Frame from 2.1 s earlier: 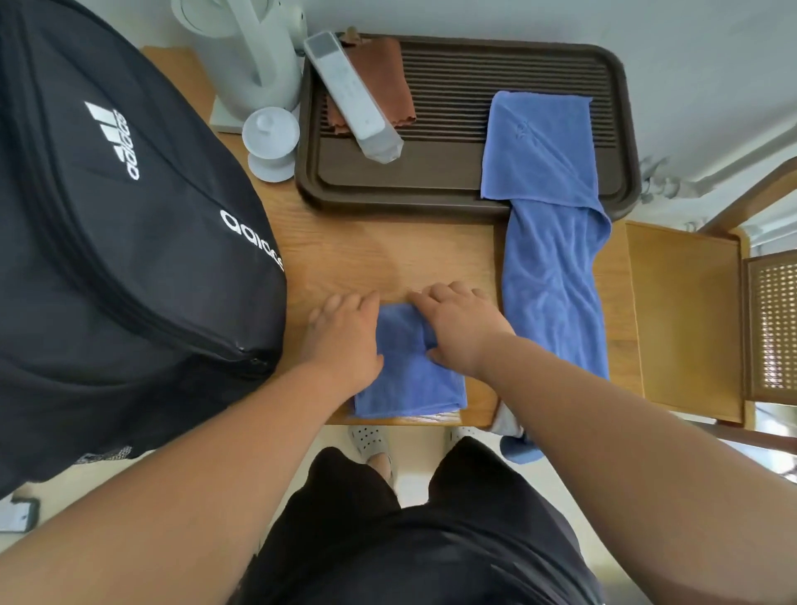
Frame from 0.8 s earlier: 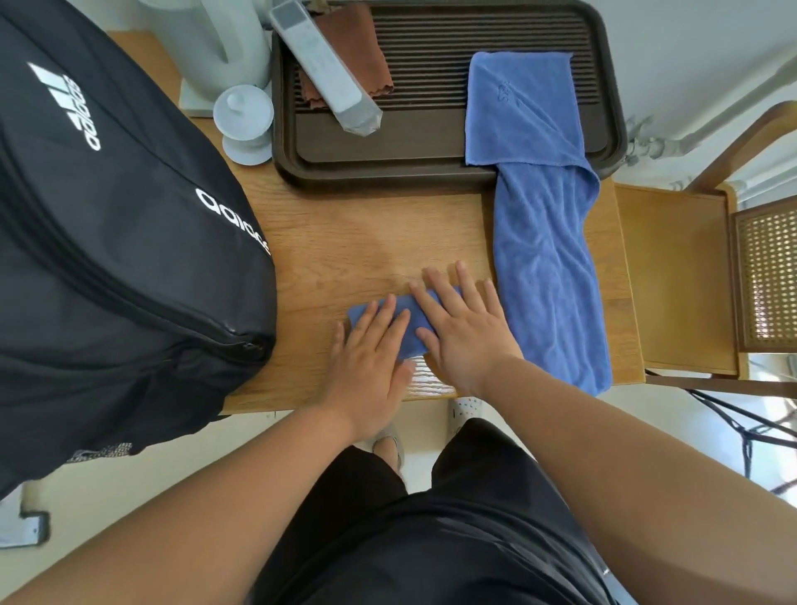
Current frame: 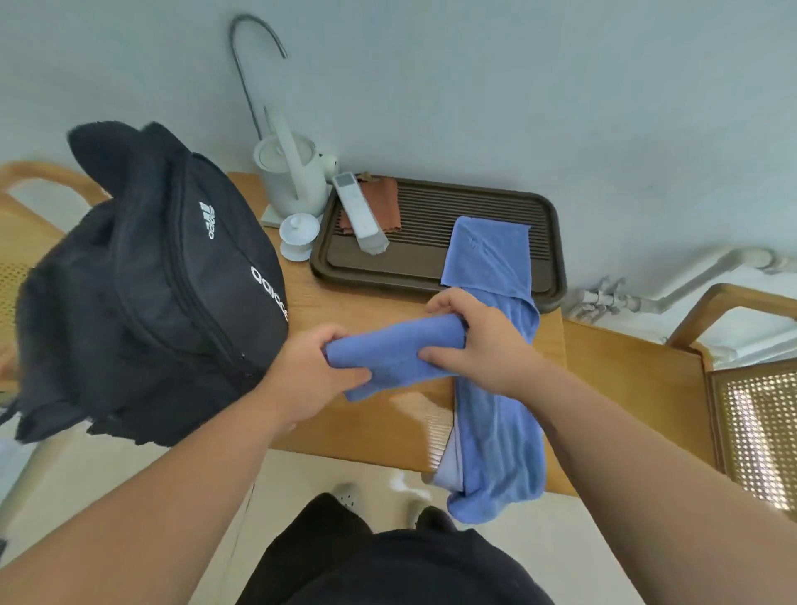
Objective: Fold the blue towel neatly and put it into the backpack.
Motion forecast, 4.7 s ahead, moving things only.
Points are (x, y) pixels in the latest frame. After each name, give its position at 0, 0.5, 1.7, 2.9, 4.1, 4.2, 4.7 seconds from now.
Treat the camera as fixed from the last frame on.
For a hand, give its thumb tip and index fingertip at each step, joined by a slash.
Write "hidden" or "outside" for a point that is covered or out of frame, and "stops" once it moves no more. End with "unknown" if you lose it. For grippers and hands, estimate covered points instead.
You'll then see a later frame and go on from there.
blue towel: (396, 354) (209, 172) (12, 253) (180, 323) (14, 302) (14, 302) hidden
left hand: (364, 379)/(358, 353) (148, 172)/(90, 106) (40, 266)/(64, 257) (21, 331)/(45, 313) outside/(29, 241) outside (146, 359)/(181, 313)
right hand: (423, 356)/(427, 316) (273, 155)/(295, 71) (65, 216)/(43, 208) (119, 358)/(144, 327) (47, 261)/(94, 240) outside/(6, 192) (233, 426)/(286, 382)

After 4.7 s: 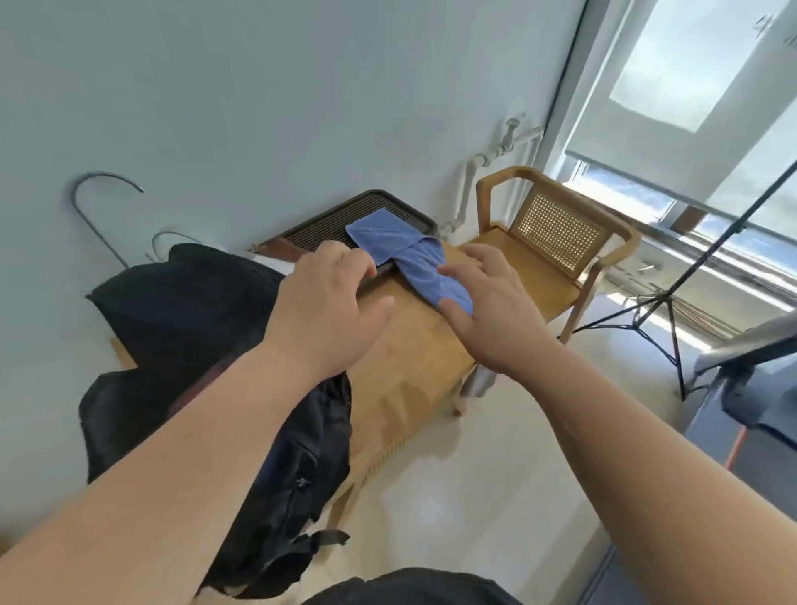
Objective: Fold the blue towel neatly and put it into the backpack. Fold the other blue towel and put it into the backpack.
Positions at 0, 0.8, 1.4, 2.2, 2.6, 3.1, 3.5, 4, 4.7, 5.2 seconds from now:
blue towel with yoga fitness logo: (417, 259) (417, 259) (441, 260) (470, 233) (479, 227) (488, 235) (496, 269) (502, 311) (463, 305) (452, 303)
left hand: (389, 295)/(369, 277) (470, 293)/(454, 286) (469, 313)/(446, 299) (489, 257)/(485, 259) (475, 243)/(473, 227) (456, 234)/(456, 233) (473, 266)/(461, 279) (475, 336)/(468, 349) (416, 303)/(419, 312) (391, 290)/(381, 291)
right hand: (443, 300)/(439, 269) (514, 289)/(512, 279) (479, 291)/(482, 287) (483, 228)/(485, 234) (489, 222)/(482, 229) (524, 248)/(524, 236) (506, 239)/(514, 235) (524, 274)/(520, 286) (470, 251)/(467, 258) (451, 238)/(450, 245)

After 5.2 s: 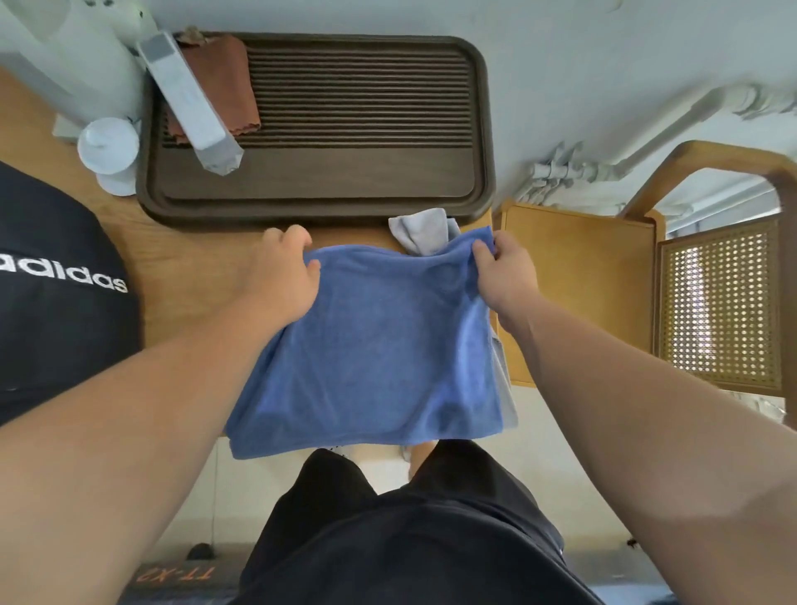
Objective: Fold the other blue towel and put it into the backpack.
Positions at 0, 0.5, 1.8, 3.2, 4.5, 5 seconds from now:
blue towel with yoga fitness logo: (374, 349) (386, 354) (380, 340) (344, 336) (291, 398) (274, 389)
left hand: (313, 261)/(304, 250) (356, 368)/(325, 276) (382, 397)/(358, 309) (219, 394)/(183, 366) (226, 353)/(238, 341) (227, 366)/(193, 384)
right hand: (481, 244)/(475, 252) (472, 294)/(452, 282) (476, 369)/(499, 362) (341, 390)/(334, 337) (257, 348)/(248, 349) (252, 295)/(232, 292)

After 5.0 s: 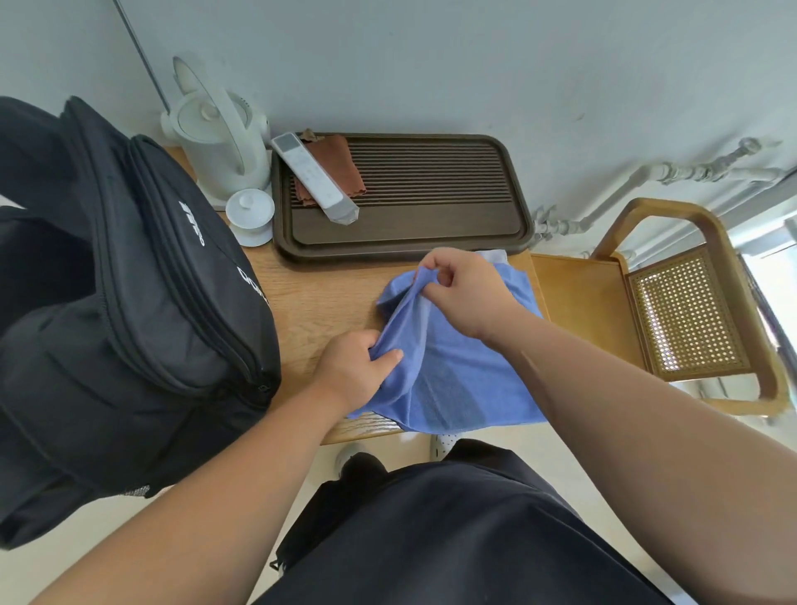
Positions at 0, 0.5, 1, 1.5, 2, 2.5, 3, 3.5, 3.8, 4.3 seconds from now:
blue towel with yoga fitness logo: (448, 355) (435, 364) (412, 359) (445, 351) (465, 339) (468, 340) (456, 346) (442, 356) (434, 364) (418, 365)
left hand: (395, 351)/(373, 366) (371, 393)/(352, 405) (303, 384)/(294, 396) (364, 367)/(363, 373) (413, 366)/(405, 365) (492, 360)/(472, 357) (377, 384)/(368, 397) (352, 431)/(345, 436) (351, 366)/(342, 374) (326, 359)/(330, 371)
right hand: (432, 286)/(423, 283) (395, 261)/(418, 264) (312, 244)/(292, 233) (360, 254)/(337, 240) (407, 256)/(385, 243) (460, 271)/(449, 254) (444, 367)/(426, 324) (422, 388)/(406, 352) (364, 316)/(362, 298) (346, 277)/(343, 277)

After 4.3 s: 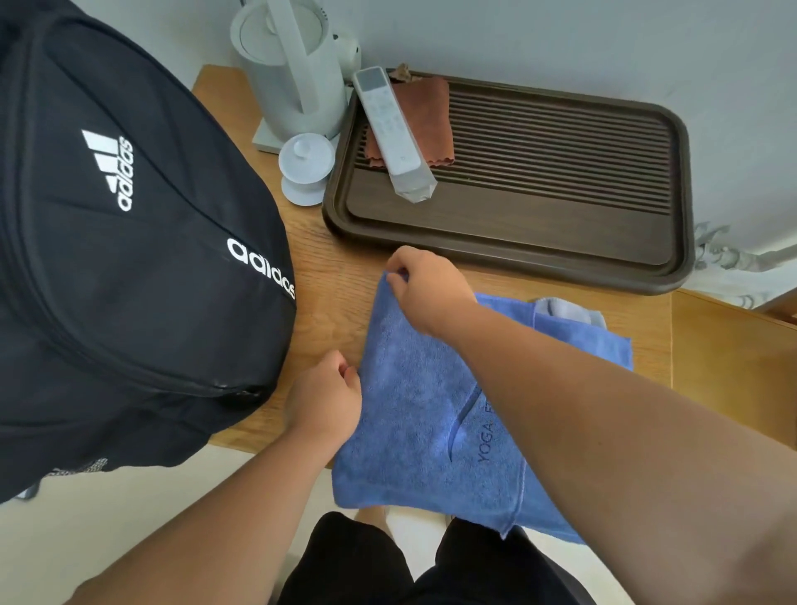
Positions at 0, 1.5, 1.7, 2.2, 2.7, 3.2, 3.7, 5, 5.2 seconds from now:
blue towel with yoga fitness logo: (455, 412) (513, 407) (500, 404) (493, 406) (480, 403) (511, 434) (564, 432) (527, 410) (523, 407)
left hand: (345, 366)/(345, 382) (497, 434)/(488, 356) (530, 458)/(504, 443) (529, 498)/(505, 470) (498, 502)/(493, 511) (497, 518)/(486, 533) (619, 533)/(621, 550) (474, 372)/(456, 339) (463, 334)/(445, 287)
right hand: (393, 272)/(392, 269) (584, 336)/(583, 321) (548, 388)/(543, 356) (541, 390)/(536, 347) (517, 380)/(520, 337) (571, 362)/(564, 357) (655, 377)/(668, 392) (643, 360)/(637, 361) (640, 334)/(650, 320)

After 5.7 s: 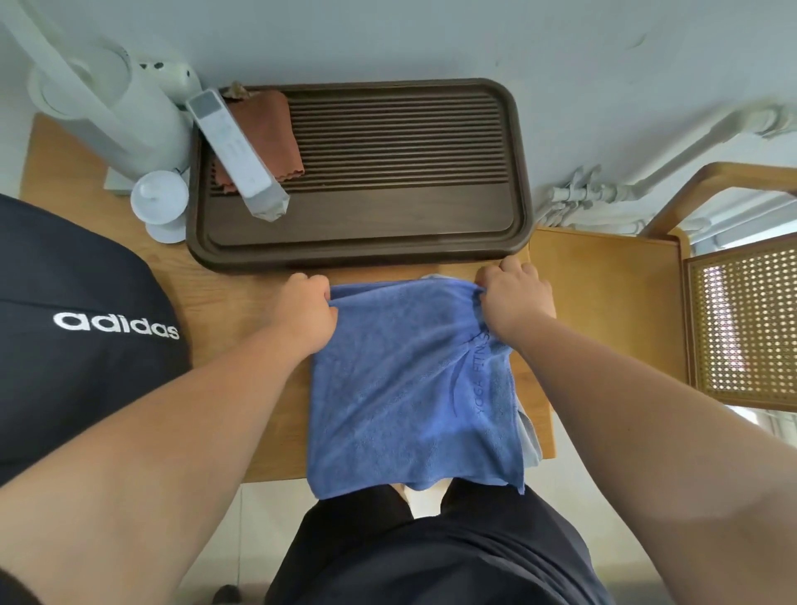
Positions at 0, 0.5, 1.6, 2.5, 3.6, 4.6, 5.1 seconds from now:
blue towel with yoga fitness logo: (413, 384) (412, 402) outside (532, 591) (338, 343) (341, 381) (349, 379)
left hand: (329, 302)/(325, 304) (301, 322)/(312, 319) unknown
right hand: (492, 289)/(487, 278) (522, 306)/(524, 303) unknown

